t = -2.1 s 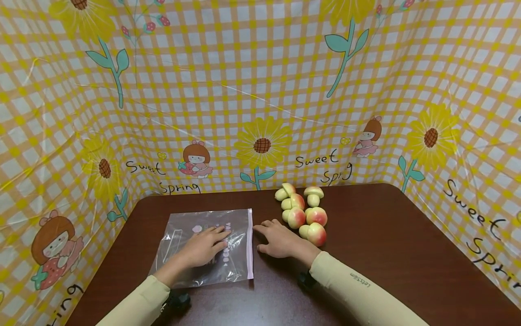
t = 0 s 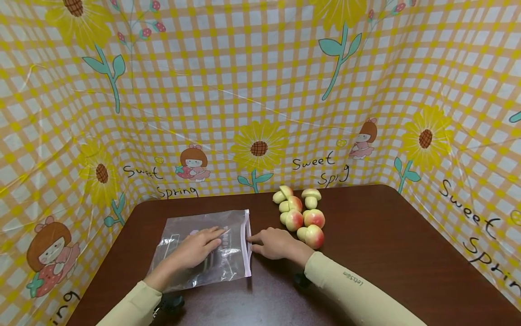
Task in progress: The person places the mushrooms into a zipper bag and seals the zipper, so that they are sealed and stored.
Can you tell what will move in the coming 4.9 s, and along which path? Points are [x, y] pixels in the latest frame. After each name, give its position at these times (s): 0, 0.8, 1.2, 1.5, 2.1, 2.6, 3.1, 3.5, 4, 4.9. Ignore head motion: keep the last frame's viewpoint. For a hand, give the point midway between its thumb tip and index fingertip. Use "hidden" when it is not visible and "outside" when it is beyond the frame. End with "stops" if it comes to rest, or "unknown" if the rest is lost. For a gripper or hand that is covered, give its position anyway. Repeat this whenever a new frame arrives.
left hand: [238, 233] [236, 227] [235, 225] [233, 222] [231, 222] [232, 224] stops
right hand: [263, 242] [263, 245] [263, 245] [262, 246] [263, 247] [265, 245] [266, 245] [268, 244] [268, 239] [276, 234]

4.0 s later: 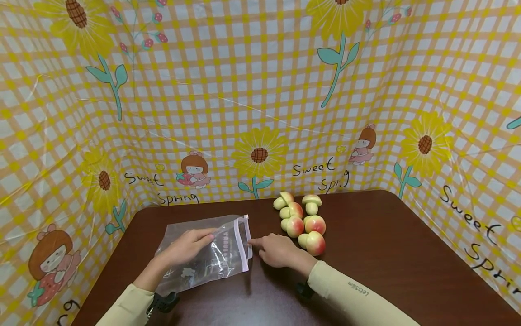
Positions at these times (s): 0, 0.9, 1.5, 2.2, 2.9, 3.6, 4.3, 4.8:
right hand: [269, 244] [276, 240] [292, 239] [309, 234] [323, 234] [326, 236] stops

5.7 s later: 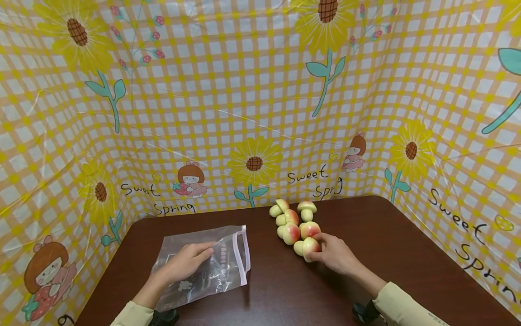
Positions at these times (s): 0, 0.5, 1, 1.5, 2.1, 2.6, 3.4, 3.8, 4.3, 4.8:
yellow and red toy mushroom: [308, 249] [312, 249] [310, 249] [310, 250] [309, 245] [299, 240] [279, 234] [270, 232] [257, 234] [250, 238]
right hand: [321, 246] [325, 245] [325, 246] [324, 247] [322, 244] [313, 238] [295, 231] [285, 229] [273, 232] [267, 236]

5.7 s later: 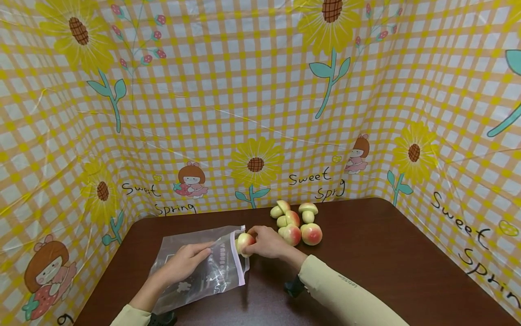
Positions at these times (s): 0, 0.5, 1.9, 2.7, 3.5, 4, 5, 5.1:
yellow and red toy mushroom: [243, 244] [239, 246] [224, 252] [220, 255] stops
right hand: [260, 243] [255, 244] [242, 253] [252, 249] [266, 243] [280, 237] [301, 226] [303, 225]

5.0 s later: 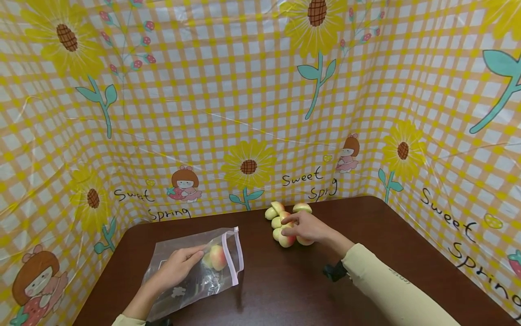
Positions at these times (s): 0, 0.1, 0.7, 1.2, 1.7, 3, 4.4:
right hand: [295, 226] [297, 225] [307, 222] [313, 221] [317, 223] [320, 232] [320, 233]

